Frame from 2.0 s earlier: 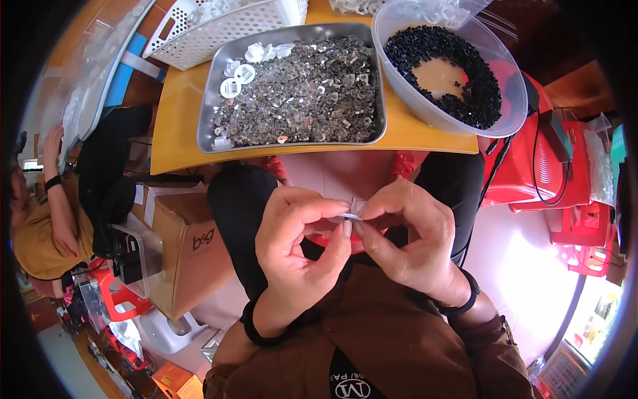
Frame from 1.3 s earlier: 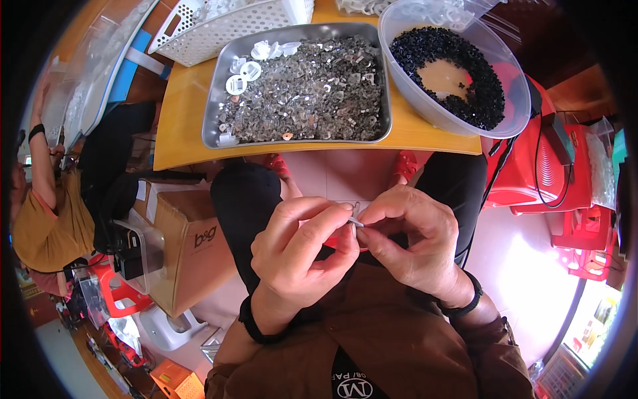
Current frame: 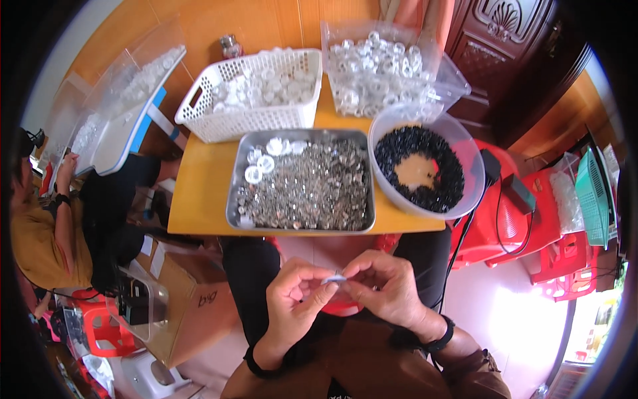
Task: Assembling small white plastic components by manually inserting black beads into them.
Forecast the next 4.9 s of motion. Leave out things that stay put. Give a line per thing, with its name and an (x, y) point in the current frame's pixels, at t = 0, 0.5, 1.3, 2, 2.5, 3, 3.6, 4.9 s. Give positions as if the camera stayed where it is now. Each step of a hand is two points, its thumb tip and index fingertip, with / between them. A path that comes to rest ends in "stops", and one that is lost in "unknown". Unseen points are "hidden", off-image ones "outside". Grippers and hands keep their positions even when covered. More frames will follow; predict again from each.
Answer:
white round plastic component: (336, 278) (338, 241) hidden hidden hidden hidden hidden hidden
white round plastic component: (298, 147) (298, 147) (302, 151) (315, 232) (313, 236) (278, 233) (285, 232) (284, 233)
left hand: (335, 285)/(330, 275) (314, 256)/(306, 240) (286, 247)/(281, 239) (305, 236)/(318, 224) (299, 241)/(308, 225) (266, 237)/(268, 223) (273, 237)/(275, 221) (278, 238)/(276, 221)
right hand: (345, 286)/(346, 275) (357, 234)/(348, 225) (314, 154)/(314, 150) (341, 248)/(325, 224) (349, 243)/(338, 222) (329, 197)/(321, 194) (339, 210)/(333, 199) (332, 216)/(331, 216)

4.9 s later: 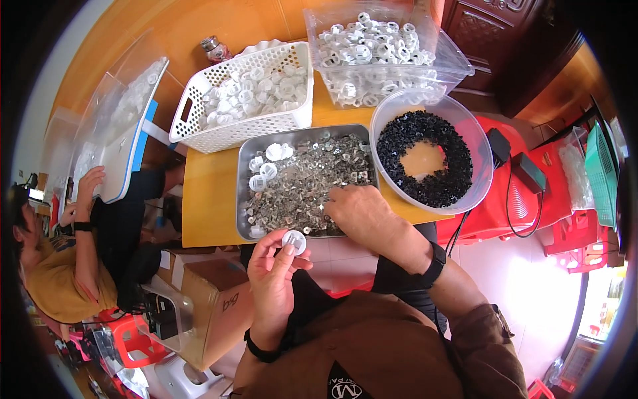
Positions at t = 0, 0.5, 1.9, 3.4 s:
white round plastic component: (294, 242) (295, 243) (326, 258) (235, 256)
left hand: (289, 248)/(285, 230) (287, 249)/(287, 229) (334, 265)/(327, 249) (228, 261)/(228, 255)
right hand: (340, 215)/(339, 216) (345, 216)/(339, 213) (342, 254)/(337, 251) (352, 276)/(350, 272)

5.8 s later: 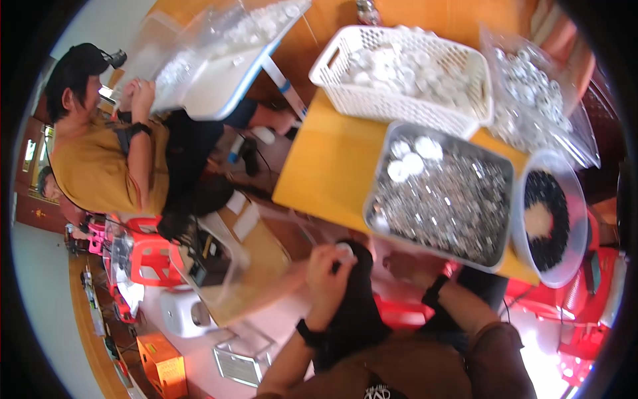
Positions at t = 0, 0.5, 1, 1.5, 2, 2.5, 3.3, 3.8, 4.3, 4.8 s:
white round plastic component: (344, 251) (441, 290) (494, 303) (473, 310) (475, 303) (475, 311) (475, 315) (471, 316) stops
small metal clip: hidden (456, 304) (499, 317) (475, 325) (473, 324) (485, 322) (472, 320) hidden hidden hidden
left hand: (350, 258)/(344, 252) (442, 302)/(444, 293) (490, 319)/(493, 310) (469, 325)/(471, 316) (467, 323)/(477, 311) (462, 323)/(483, 291) (462, 328)/(482, 301) (464, 318)/(480, 302) (465, 318)/(479, 293) (457, 309)/(475, 297)
right hand: (388, 269)/(384, 268) (460, 309)/(453, 300) (499, 325)/(507, 305) (475, 336)/(481, 328) (478, 326)/(486, 323) (484, 325)/(499, 321) (476, 332)/(485, 322) (469, 328)/(485, 320) stops

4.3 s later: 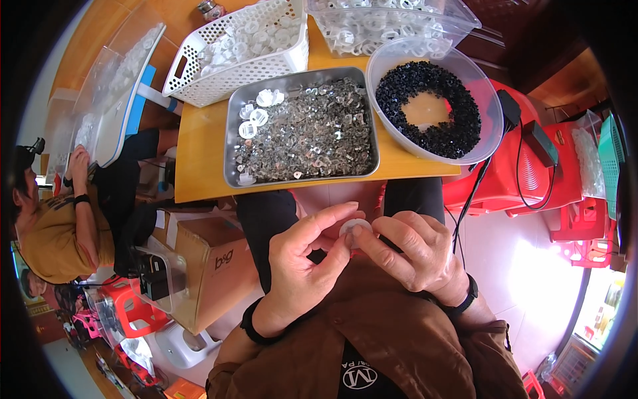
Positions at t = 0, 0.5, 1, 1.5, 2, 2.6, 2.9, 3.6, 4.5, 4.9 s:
white round plastic component: (355, 230) (358, 232) (347, 222) (351, 219) (352, 222) (325, 227) (324, 222) (337, 217) (360, 253) (353, 247)
small black bead: hidden hidden hidden hidden hidden hidden hidden (444, 106) (372, 231) (366, 233)
left hand: (352, 237)/(352, 204) (343, 231)/(351, 211) (345, 222)/(351, 209) (345, 224)/(351, 202) (347, 224)/(353, 201) (326, 225)/(326, 216) (325, 221)/(324, 211) (336, 220)/(336, 201) (369, 238)/(372, 227) (362, 238)/(363, 231)
right hand: (373, 246)/(366, 230) (377, 249)/(368, 228) (368, 238)/(359, 223) (367, 234)/(363, 219) (367, 238)/(363, 223) (472, 128)/(472, 120) (451, 118)/(450, 117) (449, 111)/(448, 105) (380, 237)/(396, 244) (378, 234)/(379, 223)

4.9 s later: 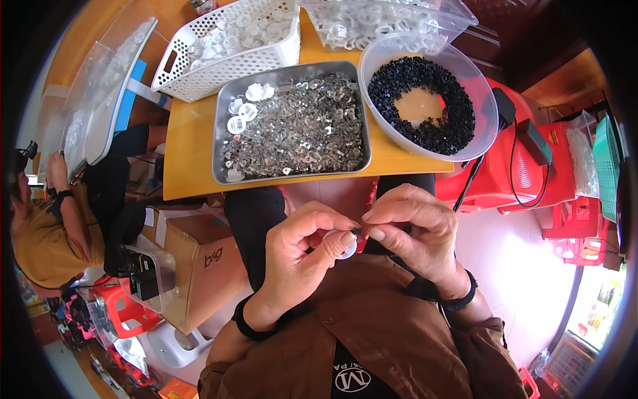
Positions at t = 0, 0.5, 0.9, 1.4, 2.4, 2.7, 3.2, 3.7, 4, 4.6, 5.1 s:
white round plastic component: (344, 245) (344, 246) (343, 226) (351, 237) (351, 232) (348, 222) (352, 218) (357, 214) (358, 205) (361, 213) (366, 221)
small black bead: (357, 231) (358, 229) (368, 222) (353, 228) (349, 223) (346, 215) (348, 221) (354, 212) (357, 206) (361, 214) (364, 214)
left hand: (353, 236)/(354, 229) (351, 235)/(347, 229) (351, 241)/(348, 203) (359, 251)/(350, 217) (359, 246)/(350, 214) (345, 223)/(345, 204) (341, 224)/(341, 213) (343, 223)/(345, 209) (347, 219)/(349, 201) (349, 226)/(350, 211) (351, 230)/(348, 217)
right hand: (370, 232)/(371, 221) (365, 228)/(366, 219) (376, 219)/(377, 215) (368, 227)/(367, 220) (361, 231)/(363, 221) (363, 218)/(361, 209) (359, 223)/(359, 207) (357, 217)/(364, 207) (356, 210)/(362, 196) (359, 220)/(365, 203) (360, 226)/(370, 213)

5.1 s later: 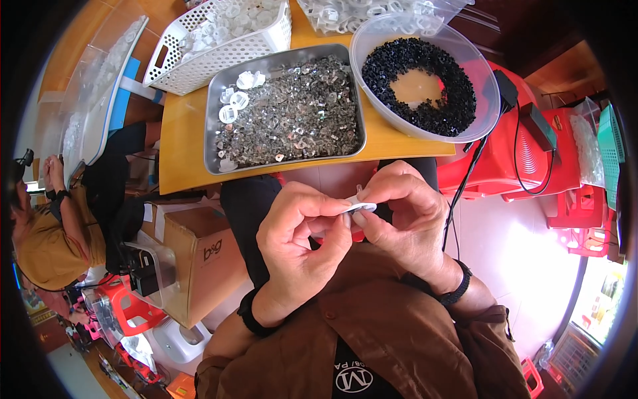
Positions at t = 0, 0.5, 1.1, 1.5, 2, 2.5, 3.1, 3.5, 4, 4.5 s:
white round plastic component: (361, 206) (363, 198) (360, 195) (364, 196) (357, 206) (350, 224) (349, 207) (344, 206) (346, 199) (347, 202)
small black bead: (359, 200) (363, 200) hidden hidden hidden hidden hidden hidden (344, 197) hidden
left hand: (345, 216)/(341, 203) (353, 211)/(351, 196) (348, 212)/(350, 198) (352, 208)/(352, 193) (342, 216)/(344, 206) (346, 234)/(332, 223) (335, 213)/(330, 193) (336, 210)/(330, 194) (338, 208)/(331, 191) (336, 212)/(334, 197)
right hand: (355, 213)/(365, 198) (359, 203)/(370, 191) (368, 201)/(372, 187) (369, 202)/(375, 188) (363, 215)/(376, 201) (362, 231)/(372, 228) (354, 220)/(362, 207) (352, 216)/(355, 205) (356, 203)/(360, 193) (349, 204)/(361, 195)

